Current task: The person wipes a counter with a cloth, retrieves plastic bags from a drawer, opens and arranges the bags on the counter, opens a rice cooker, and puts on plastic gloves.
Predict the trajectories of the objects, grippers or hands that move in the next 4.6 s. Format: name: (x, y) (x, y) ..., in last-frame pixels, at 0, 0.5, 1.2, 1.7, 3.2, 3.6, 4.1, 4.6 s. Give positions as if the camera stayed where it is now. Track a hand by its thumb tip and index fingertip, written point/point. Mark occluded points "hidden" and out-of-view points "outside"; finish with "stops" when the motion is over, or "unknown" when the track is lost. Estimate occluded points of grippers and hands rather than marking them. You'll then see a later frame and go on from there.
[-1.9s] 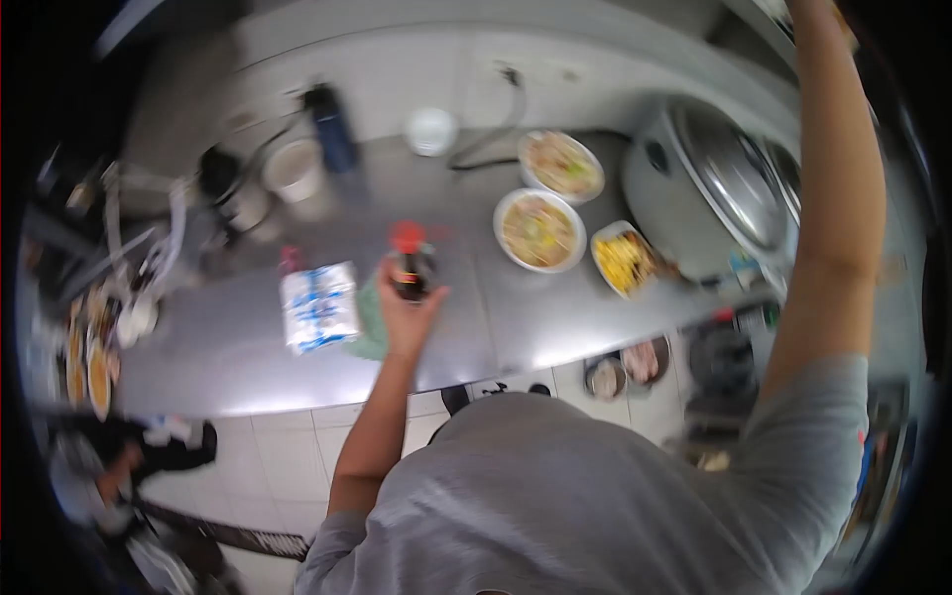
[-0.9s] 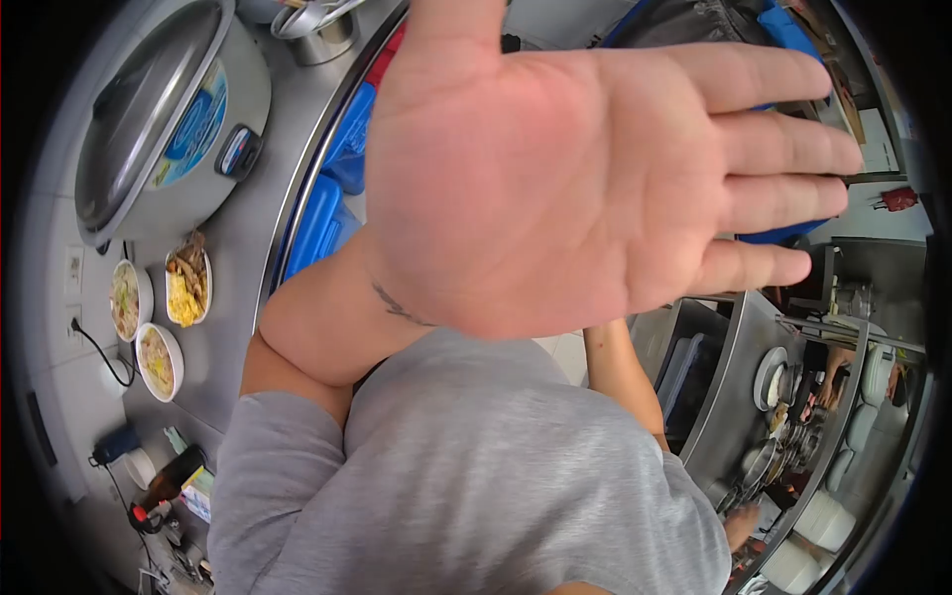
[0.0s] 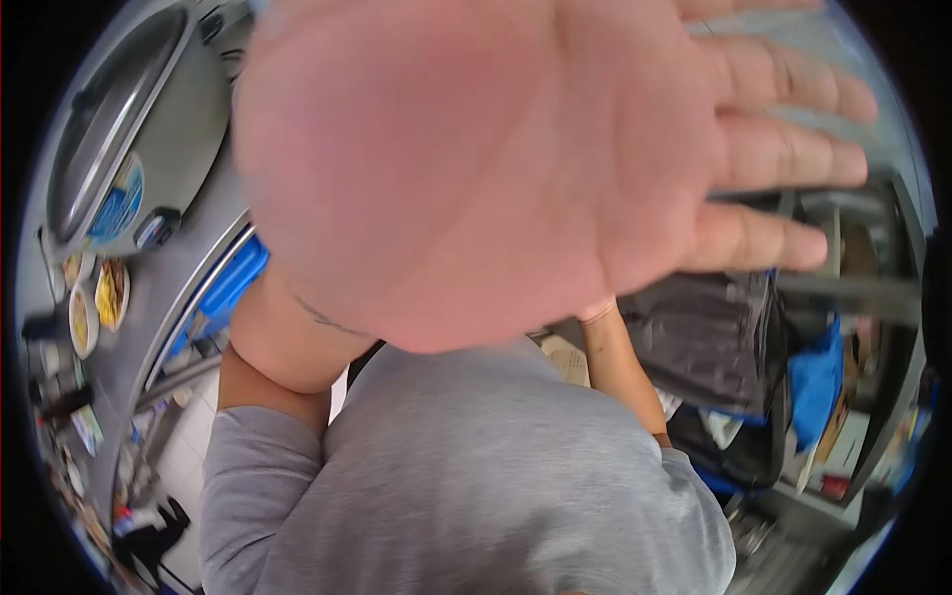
black smartphone: hidden (528, 96) (485, 10) (486, 27) (479, 2) (494, 2) (487, 1) (485, 10)
right hand: (607, 231)/(561, 216) (558, 81)/(517, 88) outside/(495, 6) (501, 14)/(489, 20) (520, 14)/(508, 9) (519, 9)/(506, 4) (522, 10)/(510, 0) (508, 8)/outside

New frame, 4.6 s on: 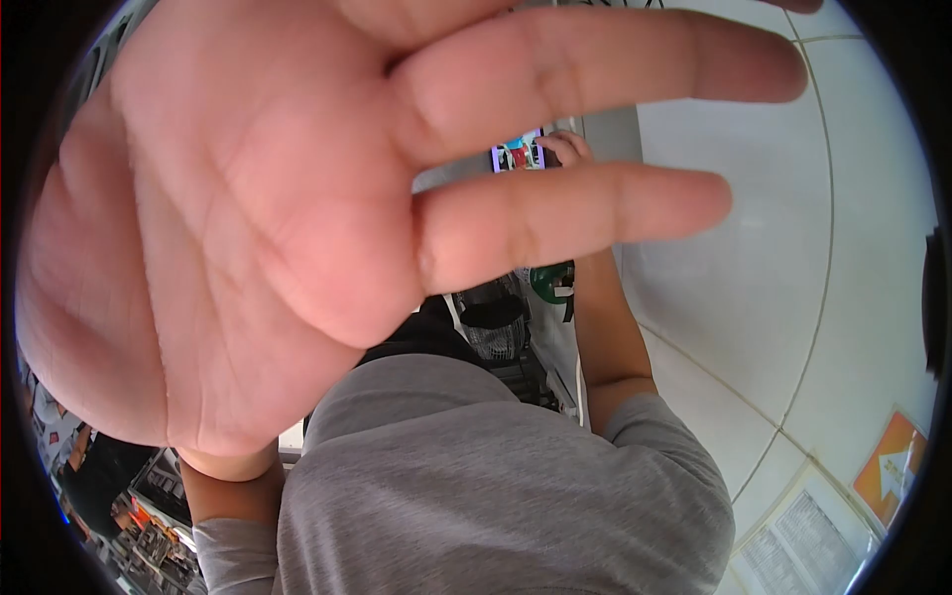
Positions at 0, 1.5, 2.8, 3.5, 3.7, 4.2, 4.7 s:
black smartphone: (518, 155) (514, 123) (513, 145) (513, 133) stops
right hand: (562, 166)/(543, 141) (545, 142)/(521, 117) (545, 125)/(513, 103) (541, 125)/(511, 106) (531, 121)/(501, 100) (561, 142)/(534, 116) (565, 187)/(550, 172)

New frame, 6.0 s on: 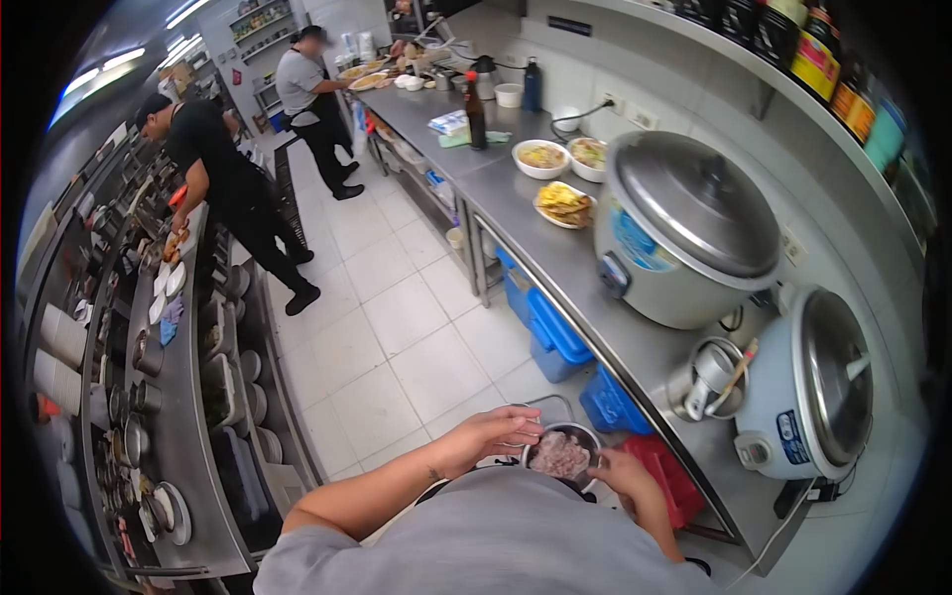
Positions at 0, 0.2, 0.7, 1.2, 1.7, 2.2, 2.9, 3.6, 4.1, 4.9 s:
dark sauce bottle with red cap: (476, 115) (476, 115) (476, 115) (477, 109) (506, 114) stops
folded stack of plastic bags with blue stripe: hidden hidden hidden hidden hidden (449, 120) (435, 100) (440, 118) (448, 127) (425, 115)
clear plastic wrapper with blue print: hidden hidden hidden hidden hidden (445, 114) (433, 97) (438, 107) (444, 116) (422, 109)
left hand: (520, 417)/(538, 416) (389, 400)/(407, 399) (353, 211)/(367, 214) (380, 130)/(383, 134) (452, 123)/(454, 123) (433, 134)/(438, 133) (439, 105)/(448, 112) (440, 108)/(444, 111) (450, 113)/(453, 115) (430, 99)/(434, 107)
right hand: (588, 474)/(598, 453) (508, 410)/(511, 388) (446, 246)/(447, 237) (462, 110)/(486, 99) (463, 125)/(481, 120) (468, 117)/(469, 118) (430, 97)/(433, 96) (468, 104)/(487, 105) (446, 112)/(446, 114) (430, 122)/(439, 123)

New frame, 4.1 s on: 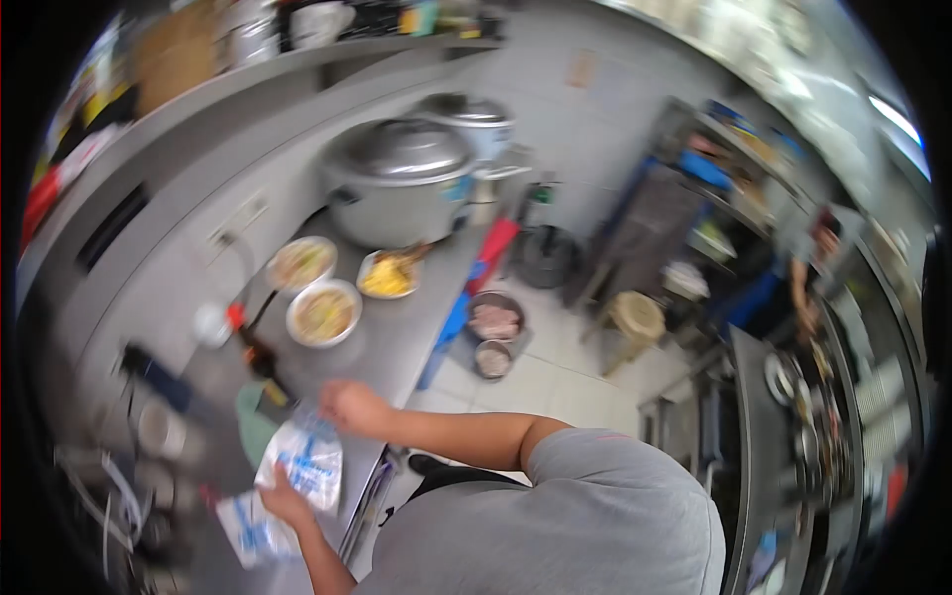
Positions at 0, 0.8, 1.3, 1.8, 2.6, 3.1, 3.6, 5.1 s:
folded stack of plastic bags with blue stripe: (305, 461) (320, 485) (362, 346) (326, 432) (307, 420) stops
clear plastic wrapper with blue print: (305, 454) (319, 485) (314, 446) (298, 391) stops
translucent plastic bag: hidden hidden hidden hidden (333, 443) (293, 398) (282, 424) (269, 344)
left hand: (277, 464)/(269, 468) (275, 492)/(289, 482) (266, 472)/(279, 481) (302, 451)/(275, 449) (334, 467)/(324, 453) (276, 399)/(281, 409) (252, 403)/(258, 408) (244, 389)/(253, 378)
right hand: (327, 414)/(332, 411) (333, 468)/(322, 458) (372, 335)/(367, 330) (336, 419)/(321, 402) (345, 430)/(332, 421) (286, 345)/(292, 349) (278, 354)/(275, 351) (251, 332)/(248, 336)

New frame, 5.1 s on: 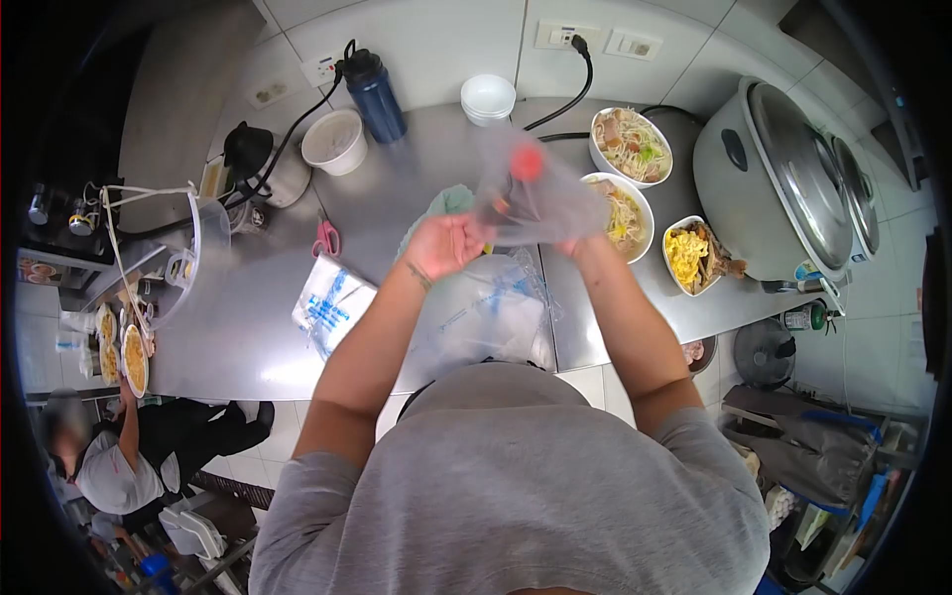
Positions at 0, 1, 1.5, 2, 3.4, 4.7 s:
translucent plastic bag: (533, 193) (514, 187) (486, 178) stops
translucent plastic bag: hidden hidden (489, 268) (489, 276) (475, 209) (489, 182)
left hand: (460, 211)/(481, 212) (502, 219)/(492, 186) (450, 263)/(432, 244) (477, 281)/(476, 265) (388, 124)/(421, 122) (472, 309)/(464, 304)
right hand: (529, 178)/(521, 174) (505, 242)/(513, 198) (518, 258)/(528, 240) (505, 274)/(515, 264) (599, 134)/(567, 134) (508, 308)/(516, 304)

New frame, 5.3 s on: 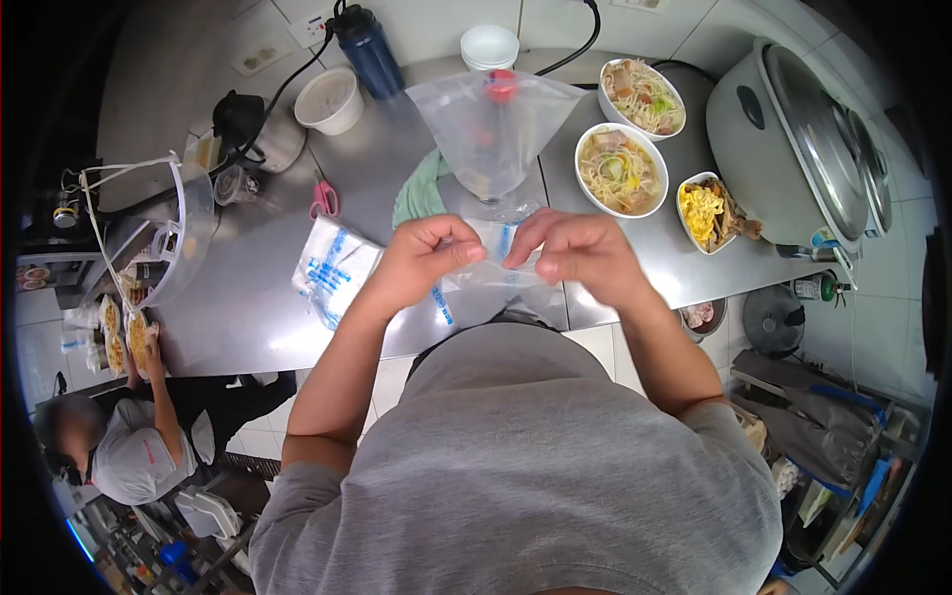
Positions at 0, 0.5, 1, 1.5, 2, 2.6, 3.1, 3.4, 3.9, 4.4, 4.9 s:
translucent plastic bag: (503, 280) (528, 179) (490, 122) (490, 122) (490, 122) (490, 122) (490, 122) (490, 122) (490, 122) (490, 122) hidden
translucent plastic bag: hidden hidden (516, 279) (508, 278) (498, 257) (516, 238) (498, 171) (490, 228) (465, 233) (474, 212) (522, 157)
left hand: (478, 255)/(470, 260) (424, 118)/(433, 118) (464, 234)/(460, 227) (471, 254)/(465, 244) (485, 222)/(475, 174) (504, 216)/(503, 213) (391, 72)/(422, 66) (354, 179)/(377, 187) (409, 138)/(421, 139) (423, 150)/(427, 143) (383, 73)/(404, 84)
right hand: (543, 273)/(556, 281) (551, 105)/(546, 111) (533, 232)/(536, 227) (507, 276)/(503, 253) (515, 236)/(511, 211) (533, 211)/(539, 215) (610, 65)/(581, 59) (628, 200)/(590, 170) (581, 122)/(575, 124) (536, 242)/(531, 214) (636, 71)/(606, 78)

